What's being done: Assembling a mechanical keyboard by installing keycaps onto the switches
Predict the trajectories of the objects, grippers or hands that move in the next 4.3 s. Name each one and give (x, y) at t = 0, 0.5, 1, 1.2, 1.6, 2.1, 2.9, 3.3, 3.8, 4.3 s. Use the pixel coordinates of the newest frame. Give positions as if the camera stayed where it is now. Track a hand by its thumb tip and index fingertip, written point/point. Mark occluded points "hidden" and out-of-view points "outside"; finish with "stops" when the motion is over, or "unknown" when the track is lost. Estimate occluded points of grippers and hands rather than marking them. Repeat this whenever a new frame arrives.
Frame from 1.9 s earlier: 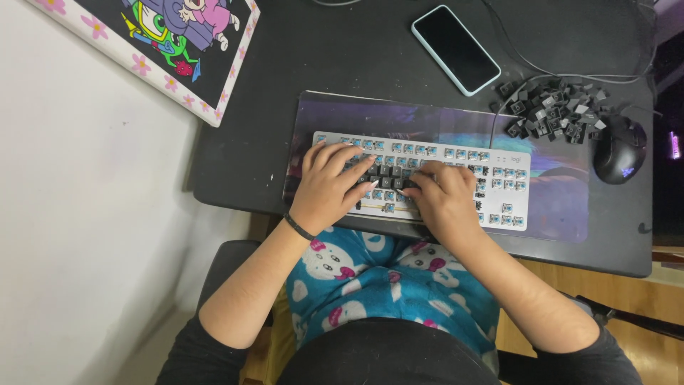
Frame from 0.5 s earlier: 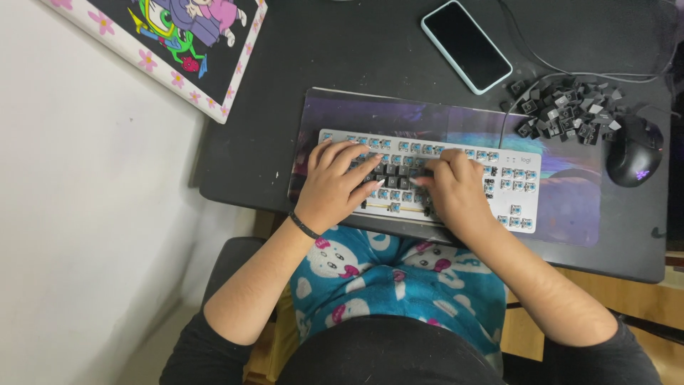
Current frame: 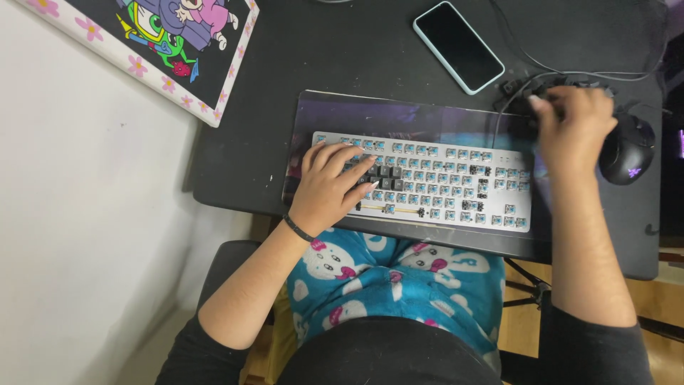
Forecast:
black keycap: (397, 172) (397, 172) (397, 172) (397, 172) (397, 172) (397, 172) (397, 172) (398, 167) (473, 133) (546, 99)
right hand: (534, 101)/(552, 93) (538, 100)/(558, 88) (391, 187)/(397, 157) (388, 188)/(396, 163) (383, 186)/(397, 166) (387, 178)/(398, 167) (385, 174)/(398, 166) (390, 168)/(399, 164) (536, 88)/(533, 90) (534, 94)/(538, 91)

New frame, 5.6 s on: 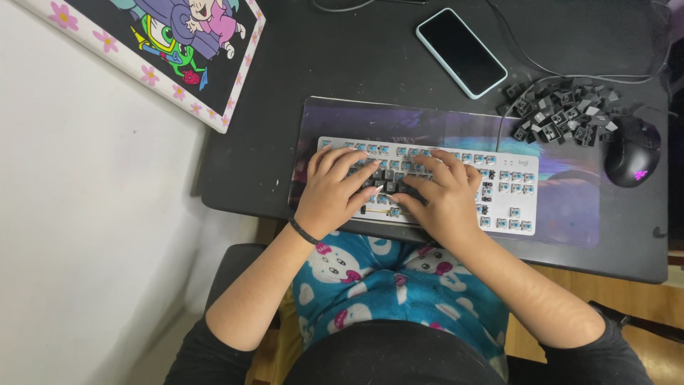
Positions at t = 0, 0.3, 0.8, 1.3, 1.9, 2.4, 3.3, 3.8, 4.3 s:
black keycap: (403, 187) (402, 187) (402, 187) (401, 186) (400, 187) (401, 186) (402, 186) (405, 179) (421, 171)
right hand: (392, 194)/(409, 181) (391, 193)/(408, 182) (392, 192)/(407, 182) (390, 192)/(408, 180) (396, 194)/(411, 182) (395, 192)/(411, 183) (396, 190)/(410, 181) (402, 187)/(416, 173) (415, 175)/(416, 168)

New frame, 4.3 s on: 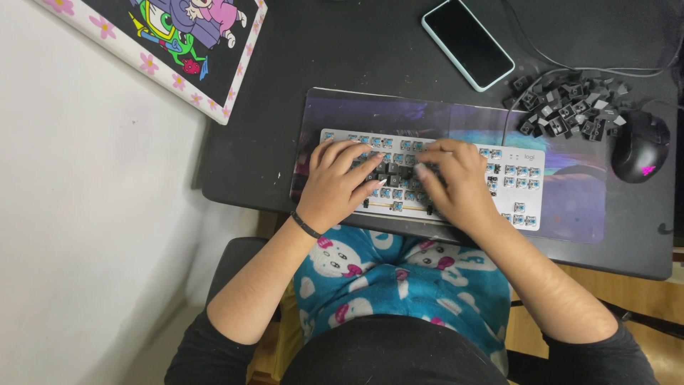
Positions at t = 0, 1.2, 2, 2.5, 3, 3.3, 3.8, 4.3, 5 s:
black keycap: (425, 165) (581, 104) hidden hidden hidden hidden hidden hidden hidden
black keycap: (392, 168) (392, 168) (392, 168) (392, 168) (392, 167) (394, 164) (394, 161) (408, 156) (576, 90)
right hand: (420, 168)/(421, 162) (562, 98)/(579, 93) (401, 166)/(413, 154) (387, 175)/(393, 159) (384, 174)/(392, 162) (384, 170)/(393, 163) (386, 164)/(394, 158) (397, 157)/(402, 150) (557, 86)/(568, 79)

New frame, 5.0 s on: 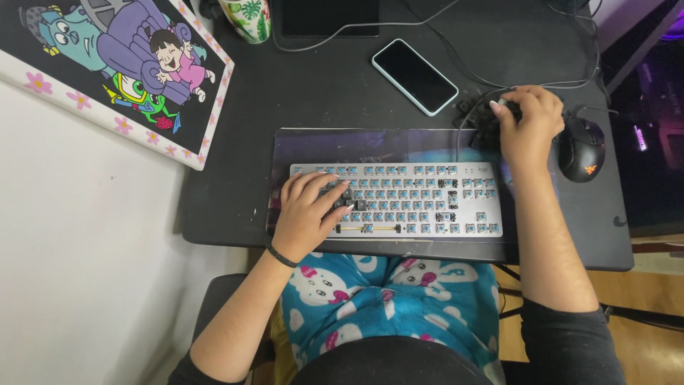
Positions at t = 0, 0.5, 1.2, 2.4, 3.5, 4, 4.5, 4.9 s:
right hand: (496, 106)/(504, 99) (491, 113)/(500, 106) (355, 214)/(357, 195) (354, 209)/(362, 197) (353, 228)/(368, 199) (355, 221)/(367, 199) (349, 228)/(366, 200) (349, 217)/(365, 200)

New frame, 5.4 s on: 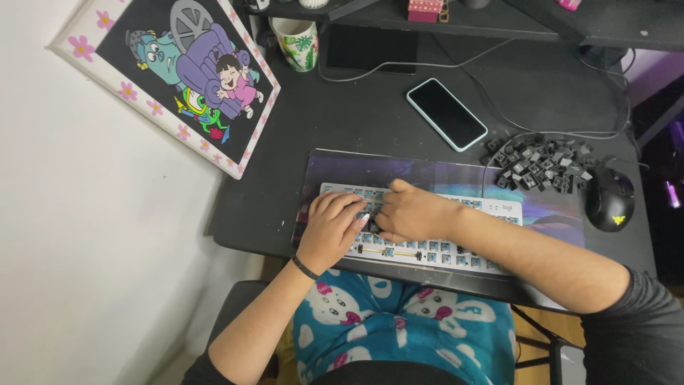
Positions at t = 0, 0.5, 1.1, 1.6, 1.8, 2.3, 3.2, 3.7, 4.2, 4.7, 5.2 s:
left hand: (365, 219)/(366, 203) (366, 218)/(366, 203) (367, 219)/(367, 204) (368, 219)/(367, 203) (368, 221)/(367, 203) (368, 220)/(368, 204) (368, 219)/(367, 204) (367, 219)/(368, 203) (375, 228)/(369, 206) (375, 228)/(362, 220) (373, 232)/(364, 216)

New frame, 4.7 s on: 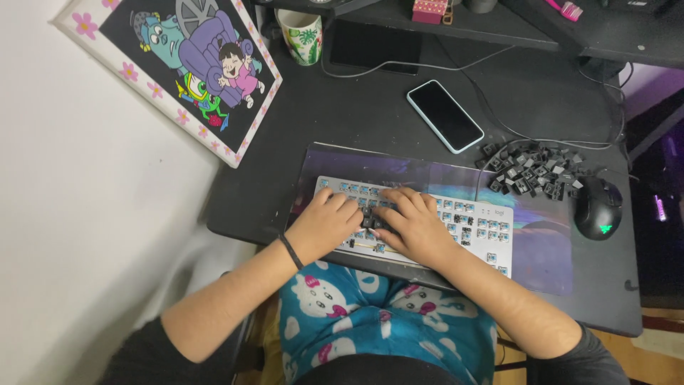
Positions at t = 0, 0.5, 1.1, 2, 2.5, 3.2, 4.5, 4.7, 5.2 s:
left hand: (366, 223)/(355, 215) (364, 228)/(357, 212) (365, 229)/(359, 215) (364, 230)/(359, 217) (363, 230)/(359, 216) (369, 235)/(357, 215) (368, 231)/(355, 216) (366, 208)/(355, 201) (369, 230)/(358, 208)

